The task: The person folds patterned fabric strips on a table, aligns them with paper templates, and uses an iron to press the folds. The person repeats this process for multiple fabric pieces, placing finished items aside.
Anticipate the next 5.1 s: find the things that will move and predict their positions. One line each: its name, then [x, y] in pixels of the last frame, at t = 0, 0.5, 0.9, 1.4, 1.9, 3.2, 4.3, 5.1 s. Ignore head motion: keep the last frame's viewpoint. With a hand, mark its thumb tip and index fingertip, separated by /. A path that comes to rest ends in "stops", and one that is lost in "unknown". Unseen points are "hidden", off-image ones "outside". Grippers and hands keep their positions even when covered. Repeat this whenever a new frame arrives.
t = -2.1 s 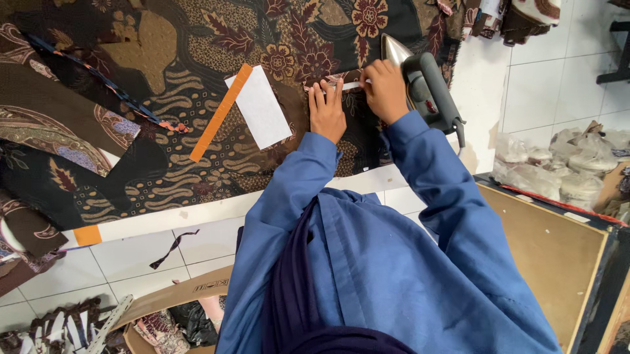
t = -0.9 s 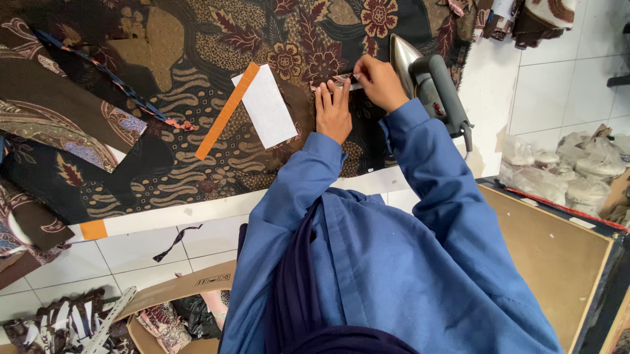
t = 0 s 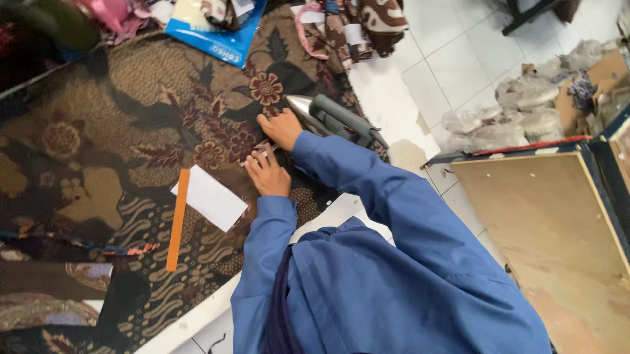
grey and silver clothes iron: [333, 120] [333, 120] [333, 120] [315, 121] [317, 128] [294, 161] [291, 154] [305, 166]
left hand: [279, 168]/[266, 145] [274, 170]/[266, 147] [273, 171]/[265, 148] [271, 168]/[259, 146] [277, 164]/[266, 140] [326, 132]/[327, 126] [321, 131]/[321, 123] [333, 145]/[335, 137]
right hand: [270, 130]/[267, 122] [273, 131]/[275, 134] [276, 136]/[278, 135] [317, 117]/[336, 108] [304, 131]/[324, 117] [303, 149]/[302, 145] [312, 144]/[313, 141] [310, 136]/[297, 129]

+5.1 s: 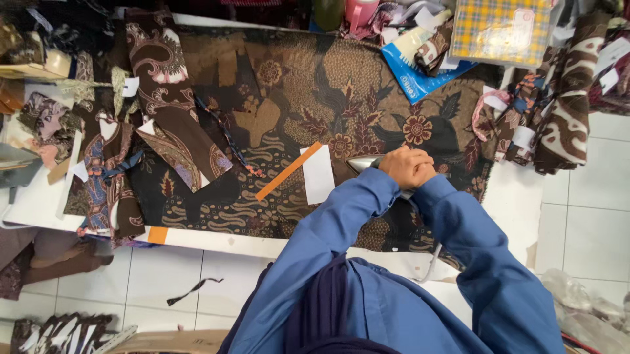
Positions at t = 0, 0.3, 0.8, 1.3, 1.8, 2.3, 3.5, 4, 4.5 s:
grey and silver clothes iron: [391, 170] [398, 171] [551, 165] [535, 202] stops
orange template strip: [288, 171] [288, 171] [288, 171] [288, 171] [309, 150] [285, 152] [396, 164] stops
folded batik fabric strip: hidden hidden [391, 156] [395, 149] [396, 157] [400, 144] stops
white-backed batik fabric piece: [318, 175] [318, 175] [318, 175] [318, 175] [318, 175] [342, 172] [391, 178] stops
left hand: [423, 167]/[429, 161] [420, 171]/[428, 159] [296, 171]/[297, 167] [366, 150]/[371, 138] [301, 157]/[296, 149] [286, 164]/[273, 147] [380, 214]/[381, 193] [376, 200]/[370, 175] [374, 200]/[368, 174]
right hand: [404, 155]/[397, 144] [397, 160]/[395, 148] [542, 177]/[550, 180] [488, 218]/[516, 230] [386, 165]/[387, 160] [327, 210]/[326, 189] [413, 181]/[414, 181] [391, 197]/[400, 180] [389, 197]/[397, 180]

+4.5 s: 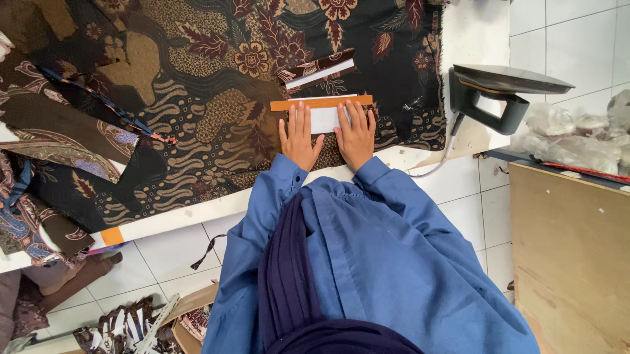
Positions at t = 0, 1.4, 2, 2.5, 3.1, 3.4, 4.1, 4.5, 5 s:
orange template strip: [321, 102] [325, 99] [327, 98] [326, 97] [330, 94] [332, 93] [332, 95] [311, 101] [284, 109]
left hand: [323, 136]/[305, 107] [303, 100]/[302, 94] [304, 98]/[306, 90] [303, 101]/[306, 94] [314, 95]/[314, 89] [316, 97]/[314, 90] [315, 94]/[316, 91] [318, 100]/[318, 97] [319, 111]/[319, 109]
right hand: [337, 128]/[340, 105] [348, 98]/[351, 92] [350, 99]/[351, 96] [352, 99]/[354, 96] [351, 93]/[350, 89] [348, 98]/[349, 87] [347, 94]/[347, 89] [346, 94]/[346, 92] [353, 106]/[346, 100]

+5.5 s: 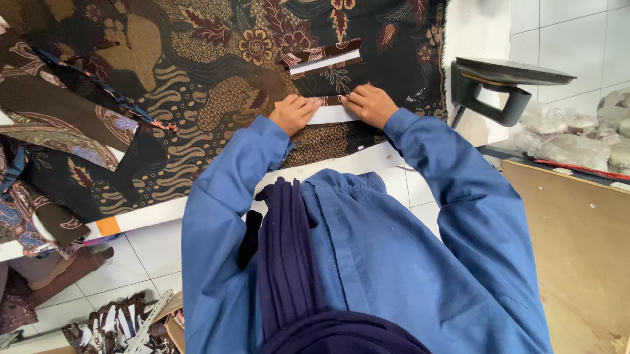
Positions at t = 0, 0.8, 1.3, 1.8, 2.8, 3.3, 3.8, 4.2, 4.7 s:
grey and silver clothes iron: [502, 88] [502, 88] [502, 88] [502, 88] [502, 88] [502, 88] [502, 88] [494, 73] [379, 110]
left hand: [306, 112]/[317, 100] [313, 120]/[310, 98] [315, 111]/[313, 98] [311, 105]/[312, 97] [304, 124]/[313, 107] [322, 124]/[321, 101] [332, 127]/[325, 102] stops
right hand: [351, 106]/[341, 97] [336, 116]/[343, 96] [340, 113]/[340, 99] [344, 103]/[347, 92] [362, 115]/[351, 104] [346, 121]/[341, 102] [451, 128]/[460, 124] [495, 87]/[510, 81] [369, 113]/[388, 102]

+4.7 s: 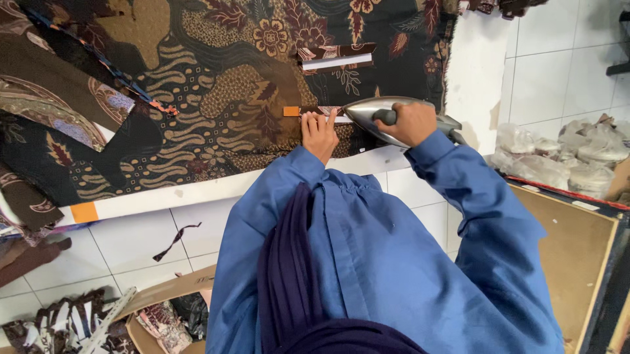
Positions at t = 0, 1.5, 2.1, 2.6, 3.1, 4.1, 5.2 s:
grey and silver clothes iron: [396, 121] [387, 112] [384, 108] [373, 107] stops
left hand: [334, 131]/[332, 107] [271, 110]/[261, 99] [303, 109]/[296, 102] [403, 119]/[411, 107] [392, 115]/[403, 106] [393, 118]/[402, 106] [394, 121]/[404, 108]
right hand: [376, 122]/[395, 113] [364, 124]/[382, 117] [357, 123]/[376, 115] [354, 111]/[360, 108] [358, 113]/[356, 114] [363, 106]/[348, 108] [364, 116]/[352, 115]

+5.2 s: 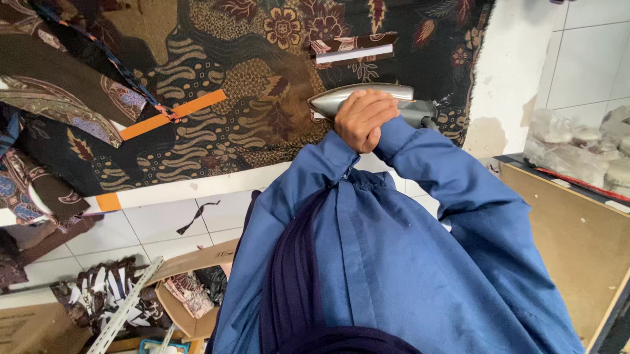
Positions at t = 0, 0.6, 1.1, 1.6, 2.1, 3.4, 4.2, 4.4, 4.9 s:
grey and silver clothes iron: [367, 106] [385, 115] [384, 113] [386, 114] [392, 116] [527, 83] [521, 123] stops
folded batik fabric strip: [353, 49] [353, 49] [353, 49] [353, 49] [353, 49] [353, 49] [353, 49] [353, 49] [342, 68]
white-backed batik fabric piece: [317, 114] [317, 114] [317, 114] [317, 114] [317, 114] [343, 115] [344, 121] [342, 121] [332, 124]
left hand: [381, 123]/[395, 107] [400, 141]/[413, 126] [402, 139]/[416, 123] [403, 144]/[416, 129] [404, 151]/[421, 135] [335, 118]/[336, 108] [331, 127]/[334, 111] [333, 123]/[334, 98] [320, 72]/[322, 67]
right hand: [365, 104]/[353, 102] [381, 107]/[365, 104] [373, 116]/[362, 112] [358, 122]/[362, 111] [362, 127]/[368, 115] [544, 83]/[543, 87] [444, 127]/[476, 129] [368, 124]/[372, 114] [363, 125]/[365, 120]

